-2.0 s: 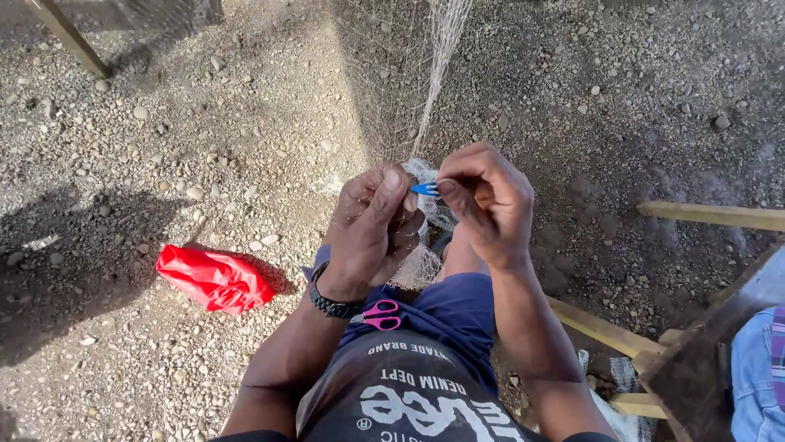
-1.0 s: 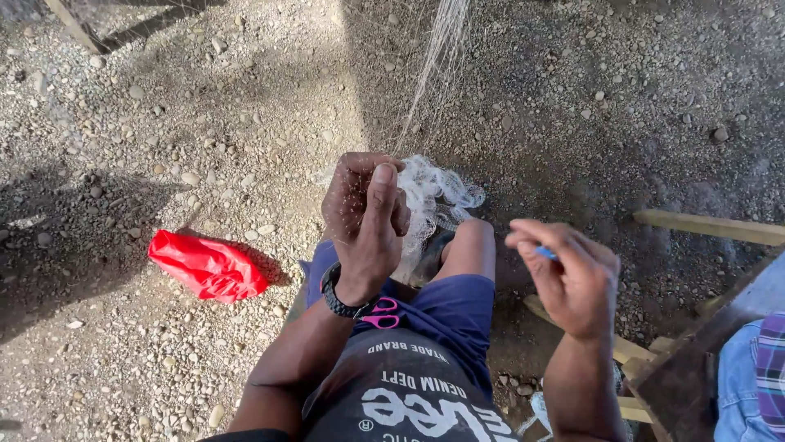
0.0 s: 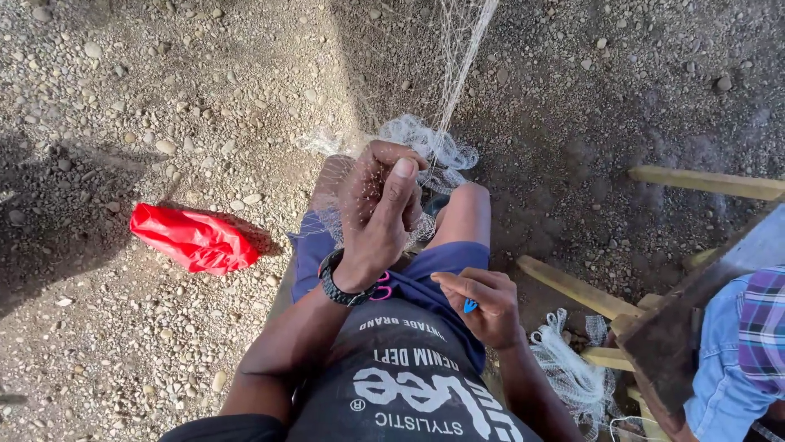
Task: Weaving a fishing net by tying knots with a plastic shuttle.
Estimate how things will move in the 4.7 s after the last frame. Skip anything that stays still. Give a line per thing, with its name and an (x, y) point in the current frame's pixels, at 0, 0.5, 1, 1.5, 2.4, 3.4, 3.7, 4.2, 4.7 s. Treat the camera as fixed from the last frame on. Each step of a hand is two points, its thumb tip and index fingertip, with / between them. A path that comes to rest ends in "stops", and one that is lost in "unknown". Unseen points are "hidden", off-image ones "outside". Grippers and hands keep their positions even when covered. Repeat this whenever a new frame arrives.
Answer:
blue plastic netting shuttle: (470, 306) (515, 329) (356, 426) (432, 170) (598, 350) (532, 331) (519, 302) (513, 292) (527, 259)
white fishing net: (427, 150) (408, 152) (429, 152) (410, 155) (431, 147) (447, 151) (446, 149) (437, 150) (431, 147)
left hand: (400, 163)/(420, 165) (402, 196)/(383, 179) (409, 211)/(416, 183) (403, 196)/(406, 188) (444, 186)/(442, 176) (345, 174)/(435, 181) (416, 162)/(438, 157) (393, 157)/(418, 160) (411, 167)/(423, 164)
right hand: (446, 285)/(434, 271) (480, 306)/(464, 294) (384, 416)/(342, 347) (449, 162)/(439, 144) (663, 428)/(670, 408) (509, 288)/(492, 275) (498, 271)/(480, 252) (494, 263)/(478, 244) (500, 229)/(488, 212)

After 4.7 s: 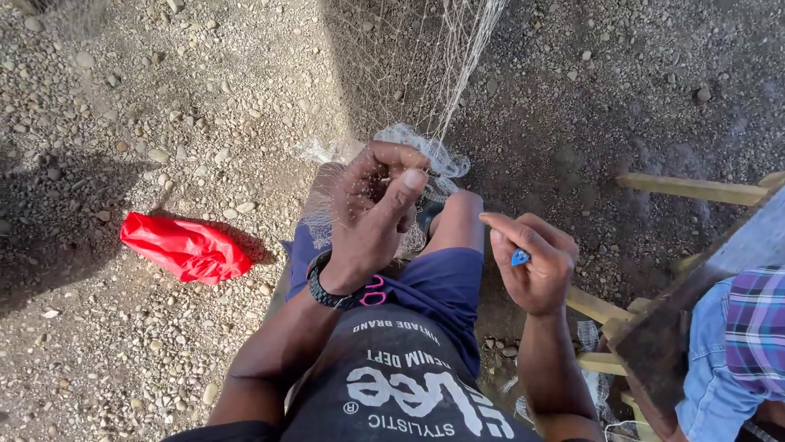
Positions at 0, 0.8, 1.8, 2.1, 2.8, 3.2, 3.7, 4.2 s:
blue plastic netting shuttle: (520, 258) (427, 198) (622, 188) (680, 186) (535, 252) (442, 184) (519, 201) (490, 225)
white fishing net: (427, 147) (403, 150) (399, 166) (398, 165) (427, 157) (421, 158) (423, 160) (408, 159)
left hand: (408, 167)/(419, 164) (395, 167)/(413, 169) (372, 198)/(389, 192) (397, 220)/(392, 204) (420, 197)/(419, 185) (409, 194)/(425, 200) (412, 197)/(424, 183) (402, 183)/(412, 165)
right hand: (493, 229)/(481, 213) (441, 187)/(432, 169) unknown

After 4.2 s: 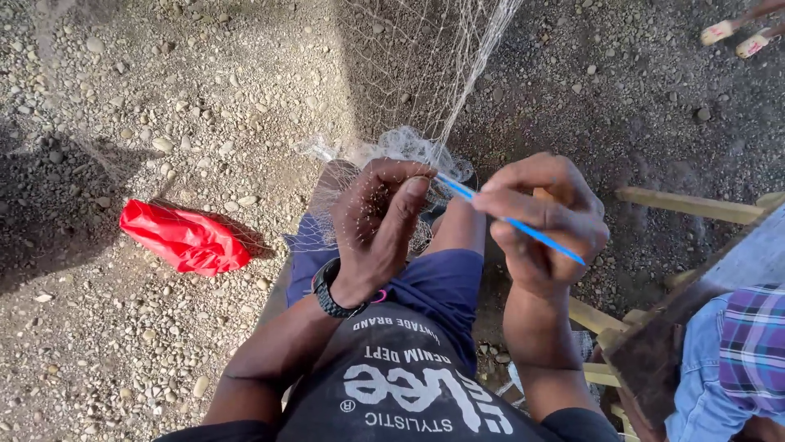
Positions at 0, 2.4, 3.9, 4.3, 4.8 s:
blue plastic netting shuttle: (509, 221) (380, 409) (588, 340) (523, 226) (596, 303)
left hand: (422, 176)/(432, 159) (428, 239)/(400, 191) (409, 185)/(413, 182) (409, 192)/(409, 182) (414, 192)/(416, 177)
right hand: (508, 239)/(483, 206) (413, 416)/(351, 361) (590, 366)/(586, 342) (506, 236)/(511, 197) (548, 264)/(547, 260)

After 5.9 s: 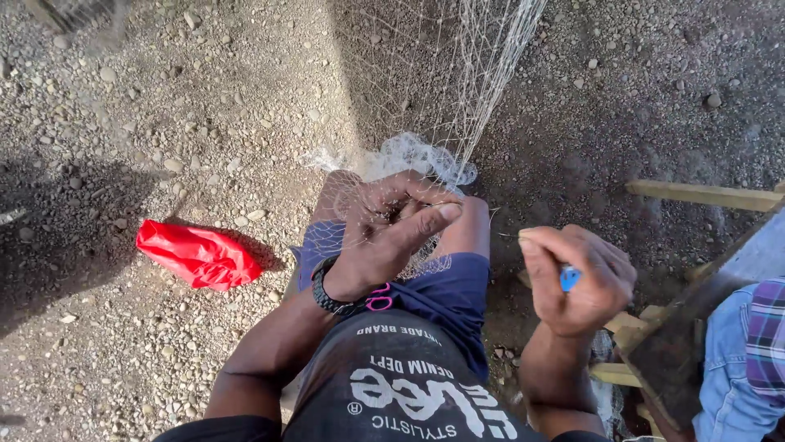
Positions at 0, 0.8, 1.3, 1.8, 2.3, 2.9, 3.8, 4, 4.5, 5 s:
blue plastic netting shuttle: (569, 277) (549, 264) (541, 257) (531, 258) (484, 173) (360, 119) (456, 99) (478, 111) (506, 128) (403, 144)
white fishing net: (439, 162) (455, 141) (457, 138) (452, 140) (368, 140) (360, 152) (369, 124) (395, 125) (432, 134) (400, 128)
left hand: (436, 211)/(436, 206) (428, 142)/(453, 144) (427, 138)/(450, 141) (419, 141)/(449, 151) (349, 150)/(358, 137) (326, 163)/(346, 160) (336, 161)/(350, 137) (356, 150)/(374, 128) (394, 169)/(423, 140) (362, 182)/(401, 157)
right hand: (561, 230)/(561, 229) (517, 242)/(512, 242) (509, 238)/(505, 239) (497, 240)/(493, 241) (495, 181)/(474, 176) (370, 116)/(365, 111) (400, 87)/(397, 94) (426, 97)/(422, 105) (461, 110)/(448, 114) (419, 134)/(404, 128)

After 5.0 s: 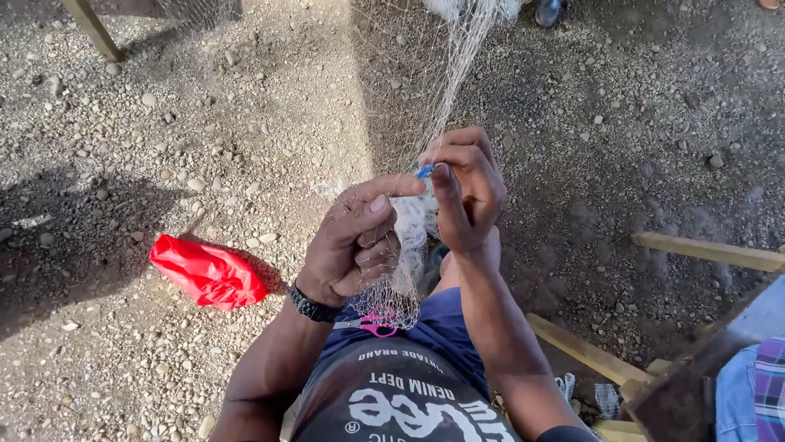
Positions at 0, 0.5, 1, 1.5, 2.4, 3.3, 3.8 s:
blue plastic netting shuttle: (424, 172) (450, 198) (686, 289) (599, 288) (445, 206) (615, 257) (481, 293)
white fishing net: (423, 157) (435, 168) (416, 177) (443, 183) (440, 182) (424, 177) (438, 182)
left hand: (386, 202)/(422, 183) (409, 198)/(426, 185) (385, 195)/(402, 193) (436, 208)/(446, 200) (423, 191)/(435, 216) (402, 190)/(409, 186) (417, 191)/(434, 187)
right hand: (440, 164)/(426, 158) (454, 202)/(451, 165) (774, 349)/(726, 315) (607, 288)/(589, 282) (456, 215)/(452, 205) (628, 266)/(613, 250) (459, 274)/(451, 262)

